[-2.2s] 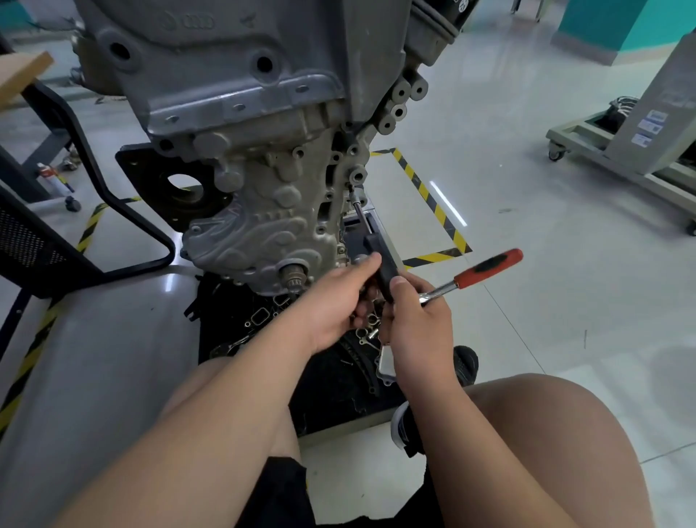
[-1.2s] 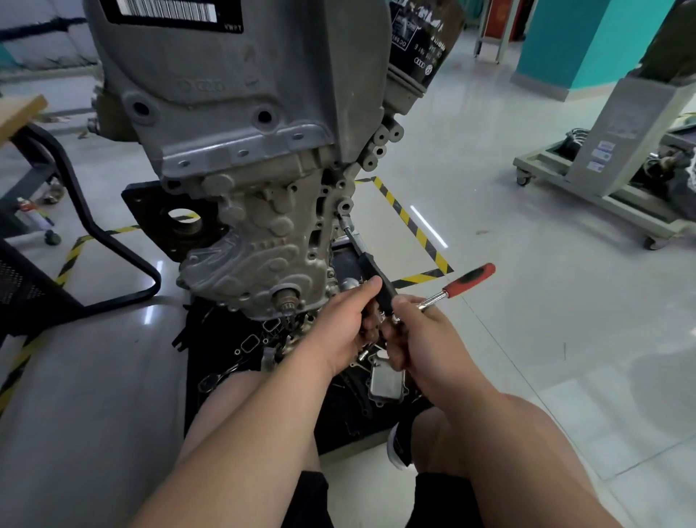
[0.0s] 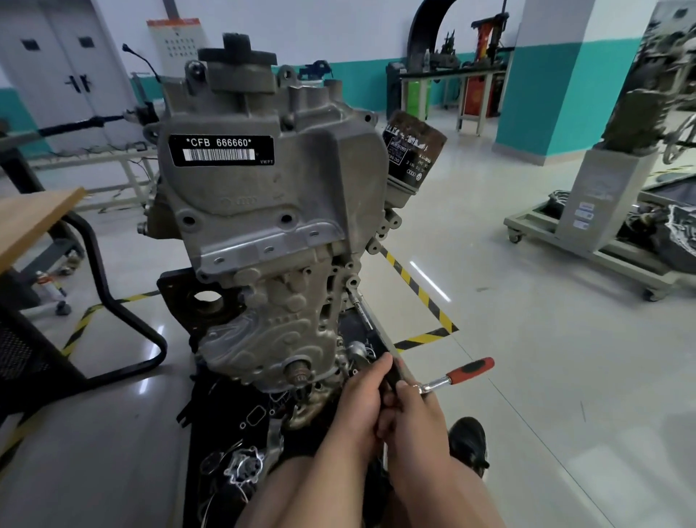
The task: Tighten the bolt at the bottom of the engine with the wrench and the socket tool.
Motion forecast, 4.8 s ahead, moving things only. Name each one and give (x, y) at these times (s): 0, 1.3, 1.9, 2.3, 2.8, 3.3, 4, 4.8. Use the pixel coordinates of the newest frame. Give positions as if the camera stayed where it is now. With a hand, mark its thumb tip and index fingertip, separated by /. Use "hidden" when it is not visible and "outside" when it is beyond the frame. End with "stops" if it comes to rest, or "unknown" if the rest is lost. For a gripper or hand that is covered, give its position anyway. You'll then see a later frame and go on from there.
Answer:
red-handled ratchet wrench: (452, 378) (436, 388) (447, 369) (432, 367) (407, 393) (403, 396) (431, 367) (396, 400)
left hand: (391, 356)/(402, 372) (396, 353)/(392, 377) (394, 351)/(401, 373) (387, 349)/(396, 374) (389, 358)/(398, 385) (391, 356)/(389, 394) stops
right hand: (395, 384)/(388, 377) (400, 375)/(381, 394) (399, 376)/(387, 380) (384, 384)/(389, 358) (406, 372)/(386, 392) (401, 375)/(380, 397) (386, 385)/(394, 364) (391, 381)/(375, 402)

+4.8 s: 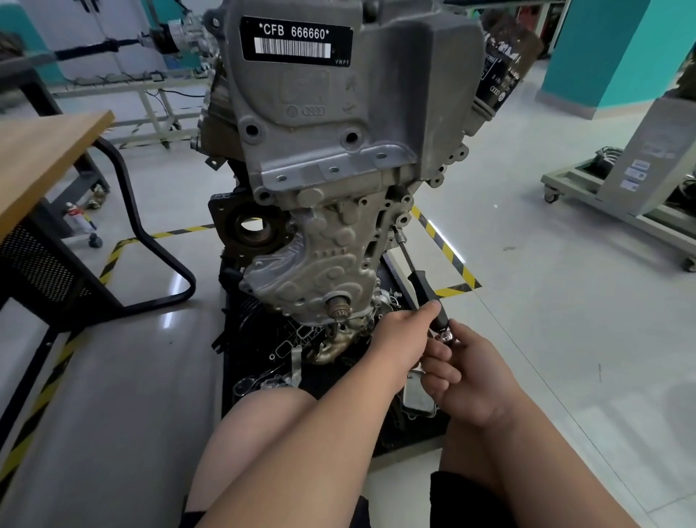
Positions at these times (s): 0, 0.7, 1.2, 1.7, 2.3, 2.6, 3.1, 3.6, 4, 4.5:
red-handled ratchet wrench: (447, 336) (484, 328) (481, 311) (478, 330) (486, 325) (472, 336) (477, 312) (439, 337) (478, 332) (474, 318)
left hand: (439, 302)/(437, 327) (440, 301)/(443, 334) (435, 301)/(434, 332) (390, 289)/(425, 310) (430, 303)/(434, 321) (434, 304)/(432, 331) (436, 303)/(438, 323) (435, 300)/(440, 325) (431, 304)/(438, 329) (430, 302)/(431, 326)
right hand: (440, 319)/(427, 335) (440, 318)/(426, 338) (428, 325)/(445, 295) (446, 315)/(427, 340) (447, 315)/(423, 343) (438, 317)/(416, 341) (425, 325)/(445, 297) (436, 313)/(415, 336) (428, 321)/(413, 347) (419, 329)/(441, 298)

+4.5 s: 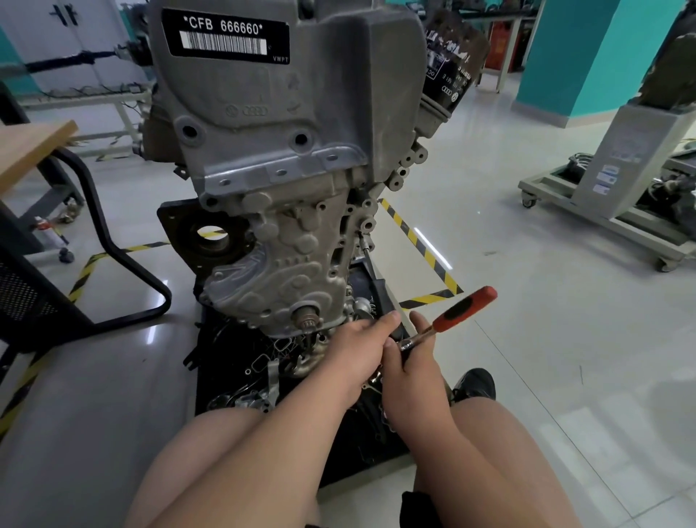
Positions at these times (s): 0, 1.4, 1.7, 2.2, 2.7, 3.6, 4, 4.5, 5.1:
red-handled ratchet wrench: (440, 324) (450, 332) (452, 314) (405, 313) (456, 328) (436, 344) (432, 319) (438, 324) (433, 349)
right hand: (384, 339)/(408, 305) (390, 338)/(378, 341) (387, 337)/(406, 335) (384, 339)/(386, 310) (399, 332)/(392, 337) (398, 331)/(374, 356) (388, 341)/(401, 304) (389, 338)/(392, 320) (395, 332)/(379, 381)

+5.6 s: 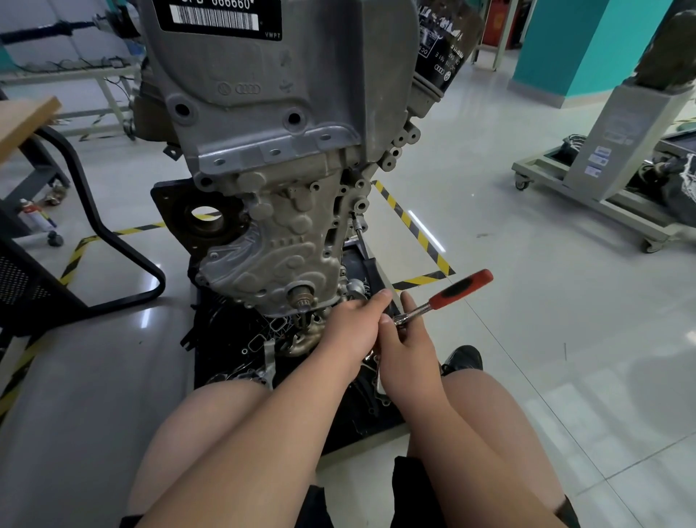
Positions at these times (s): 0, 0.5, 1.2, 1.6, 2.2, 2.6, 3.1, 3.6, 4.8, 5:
red-handled ratchet wrench: (435, 303) (416, 302) (430, 322) (436, 311) (404, 302) (433, 307) (428, 321) (439, 309) (429, 322) (428, 323)
right hand: (380, 315)/(400, 286) (373, 319)/(389, 288) (392, 309)/(375, 355) (384, 313)/(377, 314) (369, 322)/(380, 285) (376, 312)/(385, 293) (386, 311)/(370, 333) (381, 312)/(375, 306) (384, 310)/(371, 332) (382, 311)/(368, 328)

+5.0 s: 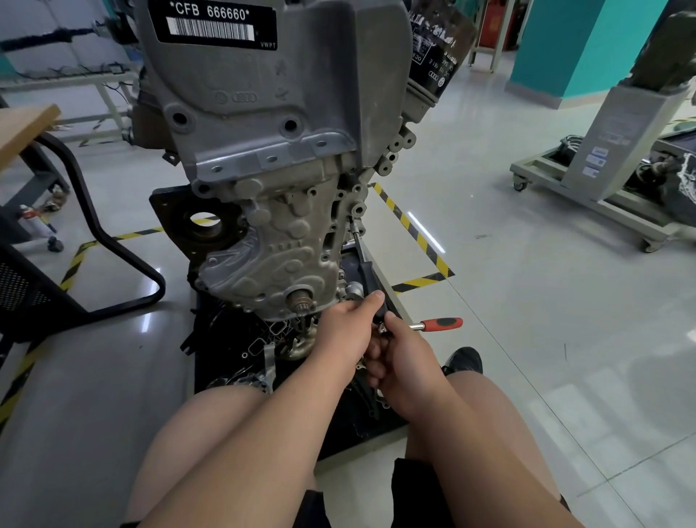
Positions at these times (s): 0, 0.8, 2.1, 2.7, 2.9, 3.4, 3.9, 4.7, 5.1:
red-handled ratchet wrench: (425, 326) (411, 305) (435, 314) (437, 316) (425, 326) (432, 318) (421, 307) (422, 326) (427, 330)
right hand: (380, 314)/(366, 331) (369, 321)/(384, 301) (378, 315)/(366, 323) (381, 317)/(371, 323) (382, 314)/(369, 334) (379, 316)/(373, 344) (371, 323)/(385, 297) (383, 311)/(365, 336) (385, 315)/(364, 325)

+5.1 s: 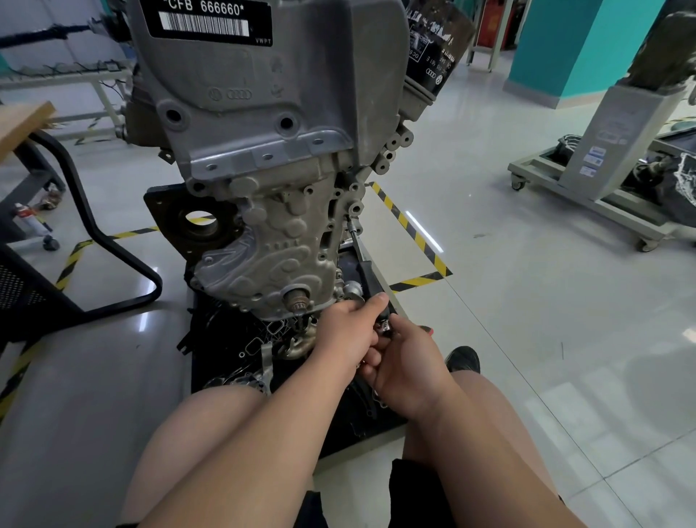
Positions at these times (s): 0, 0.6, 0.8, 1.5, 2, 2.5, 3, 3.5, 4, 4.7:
red-handled ratchet wrench: (424, 330) (420, 300) (430, 300) (418, 323) (432, 302) (429, 317) (420, 322) (433, 311) (431, 304) (418, 324)
right hand: (382, 315)/(361, 324) (375, 320)/(378, 298) (379, 316)/(381, 299) (381, 314)/(367, 331) (379, 317)/(385, 299) (384, 315)/(365, 324) (379, 315)/(366, 333) (377, 316)/(373, 310) (377, 319)/(381, 297) (378, 314)/(362, 328)

